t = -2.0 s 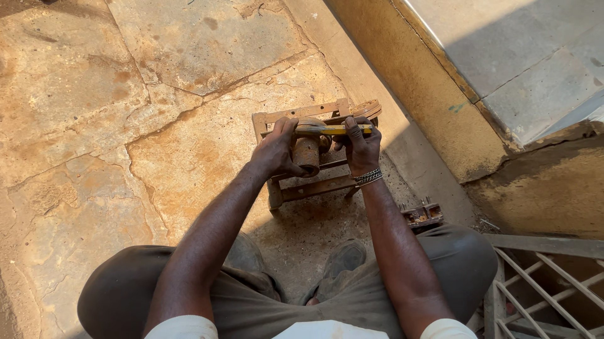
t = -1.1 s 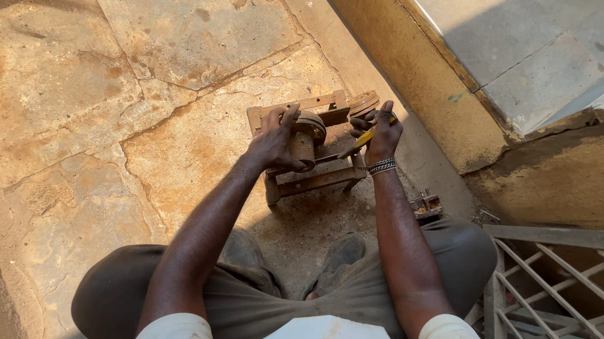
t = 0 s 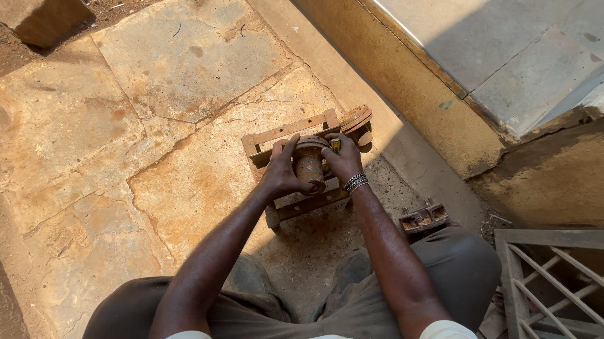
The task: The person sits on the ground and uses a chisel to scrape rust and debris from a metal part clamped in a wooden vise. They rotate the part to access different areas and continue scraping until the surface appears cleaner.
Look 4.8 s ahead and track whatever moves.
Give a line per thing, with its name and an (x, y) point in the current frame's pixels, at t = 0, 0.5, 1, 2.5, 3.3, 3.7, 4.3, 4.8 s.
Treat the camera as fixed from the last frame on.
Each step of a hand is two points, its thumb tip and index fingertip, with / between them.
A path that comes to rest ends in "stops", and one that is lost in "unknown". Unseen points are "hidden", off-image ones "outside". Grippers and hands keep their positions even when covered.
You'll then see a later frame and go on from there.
yellow metal chisel: (335, 145) (322, 150) (321, 142) (325, 141) (323, 140) (334, 134) (329, 139) (339, 131)
right hand: (323, 148)/(328, 134) (327, 139)/(338, 134) (325, 144)/(336, 136) (330, 143)/(340, 132) (331, 136)/(345, 127) (335, 136)/(349, 129) (337, 137)/(347, 127) (343, 133)/(356, 127)

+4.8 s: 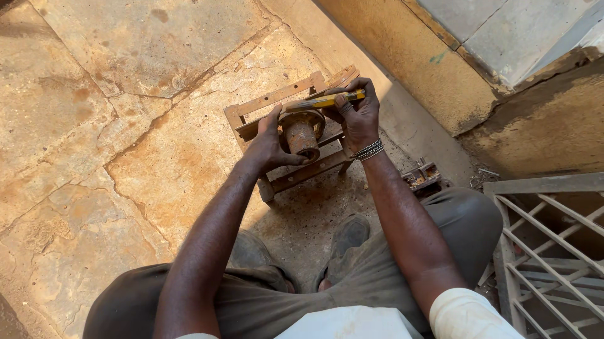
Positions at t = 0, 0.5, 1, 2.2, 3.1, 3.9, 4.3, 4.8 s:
yellow metal chisel: (327, 101) (327, 106) (329, 113) (325, 102) (325, 107) (310, 118) (312, 117) (315, 116)
left hand: (305, 167)/(278, 106) (304, 167)/(277, 105) (304, 167)/(277, 106) (300, 169)/(264, 117) (300, 168)/(265, 121) (297, 167)/(267, 111) stops
right hand: (331, 103)/(345, 95) (333, 106)/(344, 98) (337, 104)/(347, 97) (330, 104)/(339, 98) (328, 107)/(337, 102) (316, 112)/(324, 105) (314, 112)/(328, 102) (325, 107)/(336, 100)

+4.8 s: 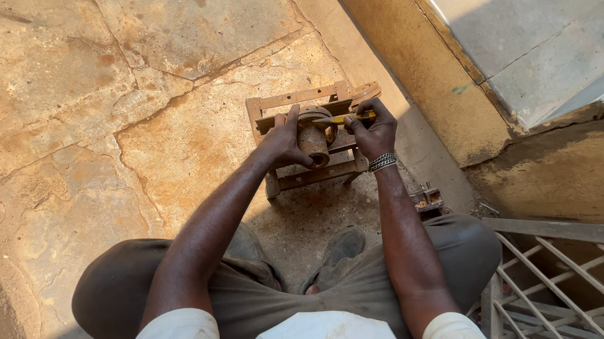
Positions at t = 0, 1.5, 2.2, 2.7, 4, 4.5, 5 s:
yellow metal chisel: (342, 119) (343, 121) (349, 108) (345, 117) (340, 115) (351, 106) (355, 106)
rusty flanged metal hub: (313, 137) (312, 136) (310, 136) (311, 134) (306, 130) stops
left hand: (312, 167)/(296, 105) (313, 166)/(294, 102) (308, 166)/(292, 103) (309, 164)/(292, 101) (309, 159)/(284, 102) stops

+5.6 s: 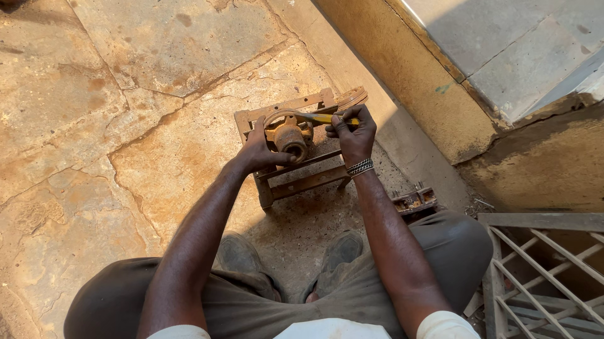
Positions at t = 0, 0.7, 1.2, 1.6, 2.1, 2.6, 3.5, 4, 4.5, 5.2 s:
yellow metal chisel: (327, 119) (338, 114) (307, 131) (308, 130) (314, 114) (300, 124) (308, 122) (326, 106) (313, 114) (320, 117)
rusty flanged metal hub: (289, 136) (286, 137) (281, 141) (279, 148) (277, 140) stops
left hand: (295, 162)/(261, 117) (292, 157)/(265, 127) (286, 164)/(250, 130) (282, 192)/(276, 162) (274, 187)/(278, 154) (280, 184)/(279, 150) (277, 196)/(276, 152) (277, 201)/(282, 154) (275, 197)/(281, 153) (268, 195)/(279, 154)
right hand: (335, 118)/(343, 118) (346, 105)/(356, 103) (305, 123)/(313, 121) (309, 127)/(316, 119) (317, 113)/(326, 106) (300, 123)/(310, 113) (309, 119)/(321, 104) (318, 108)/(343, 95) (308, 112)/(328, 97) (311, 116)/(328, 105)

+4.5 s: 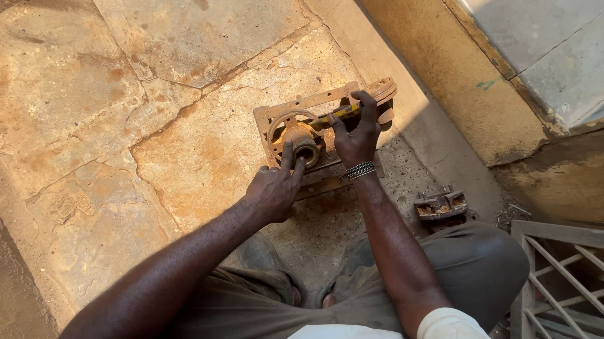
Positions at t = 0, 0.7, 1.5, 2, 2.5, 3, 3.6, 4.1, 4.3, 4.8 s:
yellow metal chisel: (336, 115) (344, 119) (342, 121) (335, 129) (348, 120) (343, 116) (345, 115) (353, 113) (357, 111) (337, 129)
rusty flanged metal hub: (297, 140) (299, 139) (298, 137) (299, 137) (299, 137) (299, 135) (300, 127) (294, 135) (303, 138) (309, 141)
left hand: (293, 202)/(301, 155) (287, 201)/(299, 156) (292, 214)/(298, 155) (293, 215)/(299, 153) (292, 217)/(299, 155) (293, 213)/(298, 152) (299, 196)/(298, 143) (293, 157)/(311, 137) (308, 156)/(306, 135) (315, 164)/(307, 137)
right hand: (330, 112)/(354, 96) (334, 118)/(354, 107) (337, 117)/(354, 111) (334, 121)/(351, 115) (342, 118)/(361, 113) (338, 116)/(356, 106) (337, 111)/(354, 102) (351, 107)/(372, 98) (352, 104)/(374, 97) (333, 120)/(348, 113)

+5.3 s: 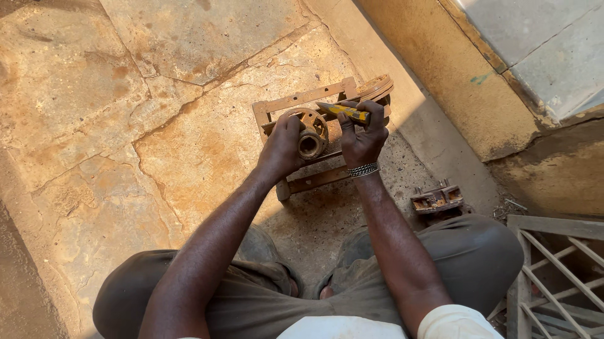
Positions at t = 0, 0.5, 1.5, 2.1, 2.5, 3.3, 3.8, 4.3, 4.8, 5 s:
yellow metal chisel: (343, 112) (341, 112) (347, 104) (337, 108) (337, 111) (353, 100) (324, 113) (318, 114) (330, 106) (333, 111)
left hand: (307, 150)/(298, 124) (312, 152)/(301, 125) (314, 151)/(301, 125) (313, 152)/(301, 124) (311, 151)/(300, 122) (317, 152)/(296, 127) (307, 150)/(274, 129) (311, 151)/(274, 117) stops
right hand: (336, 110)/(353, 106) (337, 108)/(352, 100) (339, 106)/(352, 101) (329, 109)/(343, 102) (331, 107)/(344, 97) (353, 96)/(370, 90) (314, 114)/(326, 104) (314, 116)/(327, 103) (327, 103)/(344, 92) (333, 104)/(350, 95)

